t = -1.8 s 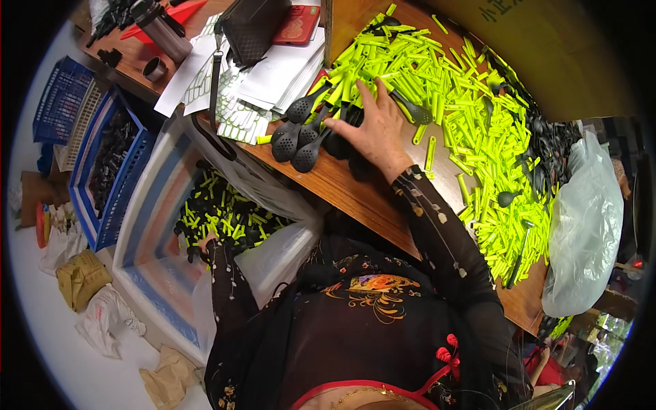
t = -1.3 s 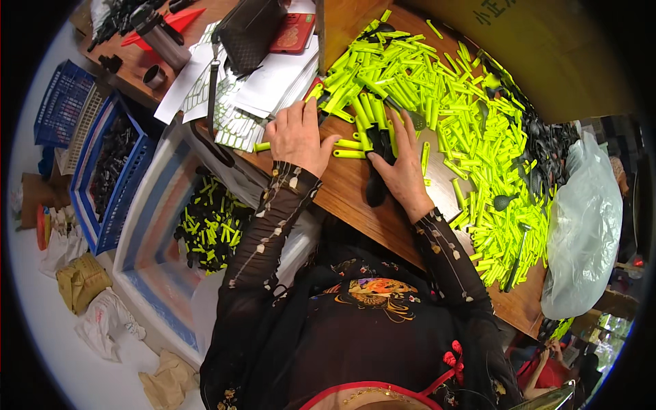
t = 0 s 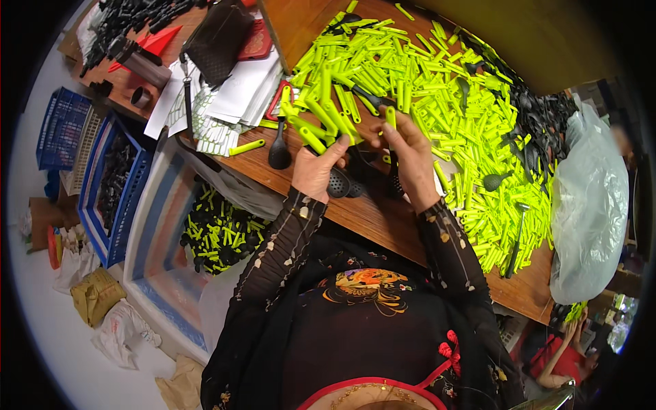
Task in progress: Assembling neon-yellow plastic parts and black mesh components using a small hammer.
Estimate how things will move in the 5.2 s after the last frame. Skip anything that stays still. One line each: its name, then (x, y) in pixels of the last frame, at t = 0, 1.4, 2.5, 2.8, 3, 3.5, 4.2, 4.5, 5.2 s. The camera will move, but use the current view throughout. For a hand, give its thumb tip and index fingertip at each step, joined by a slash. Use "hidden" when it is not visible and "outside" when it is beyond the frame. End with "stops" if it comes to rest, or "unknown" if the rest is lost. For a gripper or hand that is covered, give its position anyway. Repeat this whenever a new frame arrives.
bunch of yellow-handled black slotted spoons: (324, 138) (224, 191) hidden hidden hidden hidden hidden hidden hidden
yellow-handled black slotted spoon: (281, 128) (281, 128) (281, 128) (283, 122) (275, 118) (279, 197) (195, 254) hidden hidden
yellow-handled black slotted spoon: (393, 143) (346, 139) (371, 121) (399, 127) (383, 134) (304, 174) hidden hidden hidden
yellow-handled black slotted spoon: (361, 92) (361, 92) (361, 92) (361, 92) (361, 92) (361, 92) (356, 84) (373, 103) (268, 188)
left hand: (346, 138)/(340, 126) (226, 194)/(240, 183) (214, 156)/(213, 147) (290, 124)/(273, 122) (283, 125)/(274, 119) (280, 199)/(288, 189) (200, 241)/(204, 247) (195, 227)/(189, 225) (275, 197)/(278, 183)
right hand: (384, 127)/(379, 108) (354, 129)/(348, 125) (375, 122)/(375, 113) (399, 118)/(391, 116) (381, 129)/(381, 126) (298, 179)/(282, 174) (357, 88)/(361, 79) (377, 91)/(367, 84) (293, 177)/(282, 159)

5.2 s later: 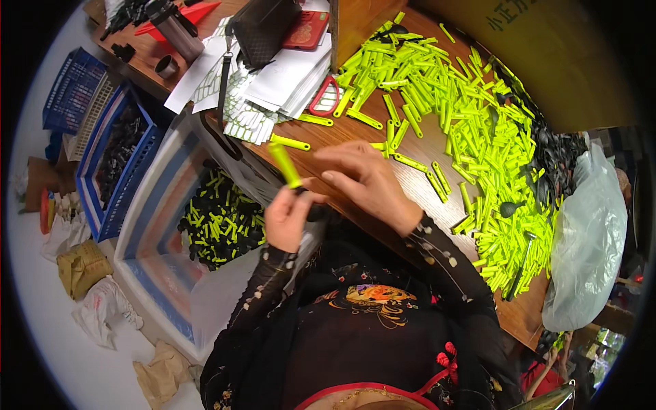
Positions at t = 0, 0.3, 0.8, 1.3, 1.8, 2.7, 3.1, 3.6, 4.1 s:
yellow-handled black slotted spoon: (297, 184) (214, 220) (233, 185) (275, 184) (322, 177) (385, 163) (390, 164) stops
small hammer: (522, 266) (522, 266) (522, 266) (522, 266) (522, 266) (522, 266) (537, 251) (426, 189) (431, 186)
handful of neon-yellow handle pieces: (392, 143) (379, 145) (409, 147) hidden hidden hidden hidden hidden hidden
neon-yellow handle piece: (291, 142) (291, 142) (291, 142) (291, 142) (403, 118) hidden hidden hidden hidden
left hand: (304, 195)/(307, 181) (218, 214)/(219, 207) (220, 186)/(250, 185) (260, 179)/(287, 185) (320, 181)/(331, 169) (370, 187)/(374, 167) (378, 184)/(383, 169) stops
right hand: (329, 177)/(321, 156) (306, 152)/(300, 136) (413, 161)/(407, 149) (330, 160)/(310, 144) (418, 141)/(412, 116) (538, 242)/(541, 238) (526, 265)/(531, 262) (438, 210)/(437, 190) (443, 203)/(444, 183)

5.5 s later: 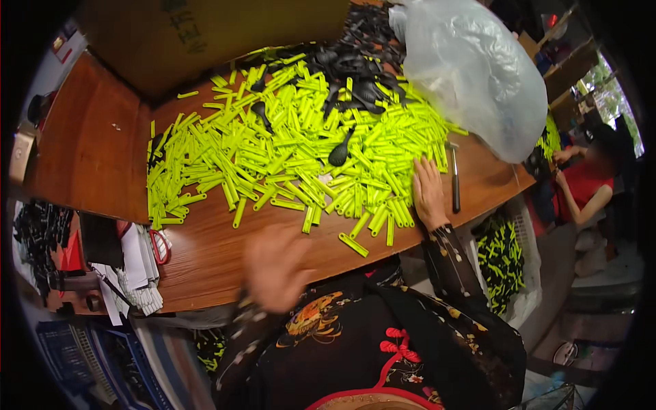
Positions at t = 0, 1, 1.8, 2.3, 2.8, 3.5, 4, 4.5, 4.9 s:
pile of black slotted spoon heads: (359, 74) (359, 74) (359, 74) (354, 72) (350, 82) (347, 98) (342, 94) (358, 94) (358, 94)
left hand: (299, 273)/(296, 243) outside (329, 54)/(338, 53) (306, 61)/(305, 55) (323, 57)/(314, 50) (326, 79)/(323, 70) (301, 97)/(300, 82) (250, 166)/(251, 154) (258, 167)/(260, 159)
right hand: (416, 178)/(416, 161) (346, 97)/(337, 87) (385, 48)/(387, 41) (375, 66)/(374, 63) (359, 50)/(357, 46) (352, 77)/(352, 73) (363, 92)/(347, 87) (474, 87)/(475, 75) (421, 77)/(426, 71)

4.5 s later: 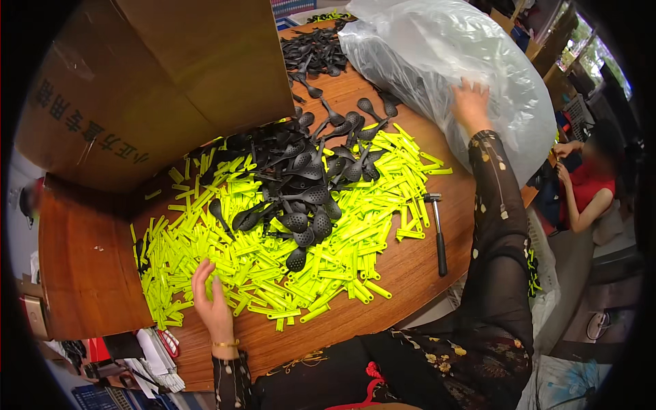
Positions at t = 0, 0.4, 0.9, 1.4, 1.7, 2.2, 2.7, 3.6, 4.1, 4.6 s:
large translucent plastic bag: (463, 80) (446, 83) stops
black slotted spoon head: (297, 258) (297, 258) (297, 258) (297, 258) (260, 292) (255, 293) (246, 294) (254, 319) stops
neon-yellow handle piece: hidden hidden hidden hidden hidden (245, 262) (242, 276) (260, 310) (262, 308) (268, 315)
left hand: (217, 279)/(215, 266) (223, 282)/(224, 271) (228, 289)/(228, 279) (266, 299)/(265, 281) (241, 292)/(250, 281) (242, 289)/(246, 275) (243, 300)/(243, 282) (258, 321)/(255, 310) (262, 323)/(256, 313) (267, 325)/(257, 322)
right hand: (450, 103)/(448, 88) (386, 107)/(391, 96) (347, 128)/(338, 123) (299, 213)/(288, 198) (263, 270)/(254, 263) (250, 262)/(248, 256) (245, 277)/(239, 270) (261, 315)/(257, 307) (263, 313)/(258, 304) (270, 315)/(266, 313)

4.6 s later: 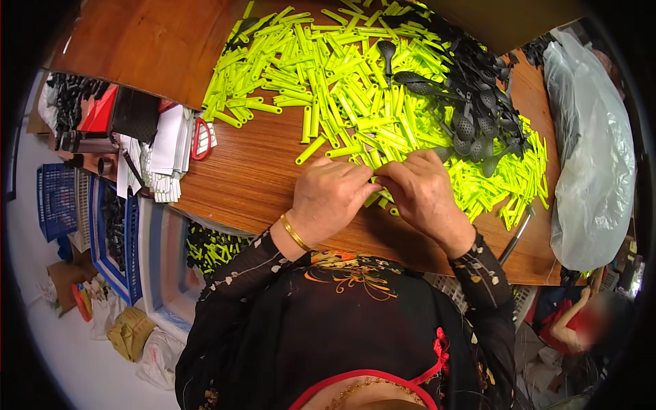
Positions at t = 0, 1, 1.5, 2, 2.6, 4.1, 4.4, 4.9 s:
black slotted spoon head: (371, 179) (298, 172) (265, 170) stops
neon-yellow handle piece: (381, 181) (302, 126) (301, 132) stops
black slotted spoon head: hidden (435, 153) (350, 197) (325, 216) (337, 199) (351, 206) stops
neon-yellow handle piece: hidden hidden hidden hidden (373, 147) (377, 196) (379, 198) (382, 199)
left hand: (376, 191)/(367, 180) (290, 140)/(286, 131) (343, 180)/(363, 195) (334, 194)/(345, 197) (342, 192)/(348, 182) (355, 208)/(365, 195) (358, 210)/(366, 198) (354, 216)/(367, 199)
right hand: (385, 183)/(387, 178) (446, 164)/(441, 147) (375, 213)/(367, 208) (338, 204)/(339, 200) (371, 154)/(371, 146) (388, 198)/(384, 185) (391, 203)/(381, 189) (382, 204)/(380, 189)

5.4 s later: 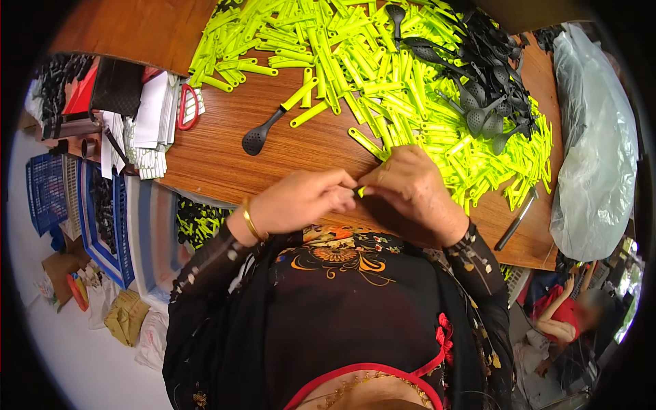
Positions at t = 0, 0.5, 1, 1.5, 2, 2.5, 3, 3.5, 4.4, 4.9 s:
black slotted spoon head: (354, 191) (341, 204) hidden hidden hidden (311, 241) (327, 208) (329, 204) (330, 211) (324, 218)
neon-yellow handle piece: (364, 191) (358, 200) (351, 223) (344, 237) (343, 244) (362, 210) (347, 148) (343, 137) (350, 149) (349, 154)
neon-yellow handle piece: hidden hidden hidden hidden hidden hidden hidden (389, 126) (360, 152) (353, 151)
left hand: (345, 190)/(353, 186) (360, 222)/(336, 208) (356, 234)/(338, 223) (347, 248)/(333, 235) (344, 257)/(332, 244) (338, 227)/(352, 221) (340, 181)/(349, 168) (339, 169)/(348, 158) (346, 175)/(355, 158) (346, 174)/(351, 166)
right hand: (374, 189)/(370, 178) (361, 207)/(361, 198) (360, 225)/(364, 217) (351, 241)/(355, 234) (350, 247)/(351, 241) (365, 219)/(356, 209) (403, 101)/(404, 96) (391, 128)/(386, 109) (355, 162)/(352, 128) (355, 155)/(352, 123)

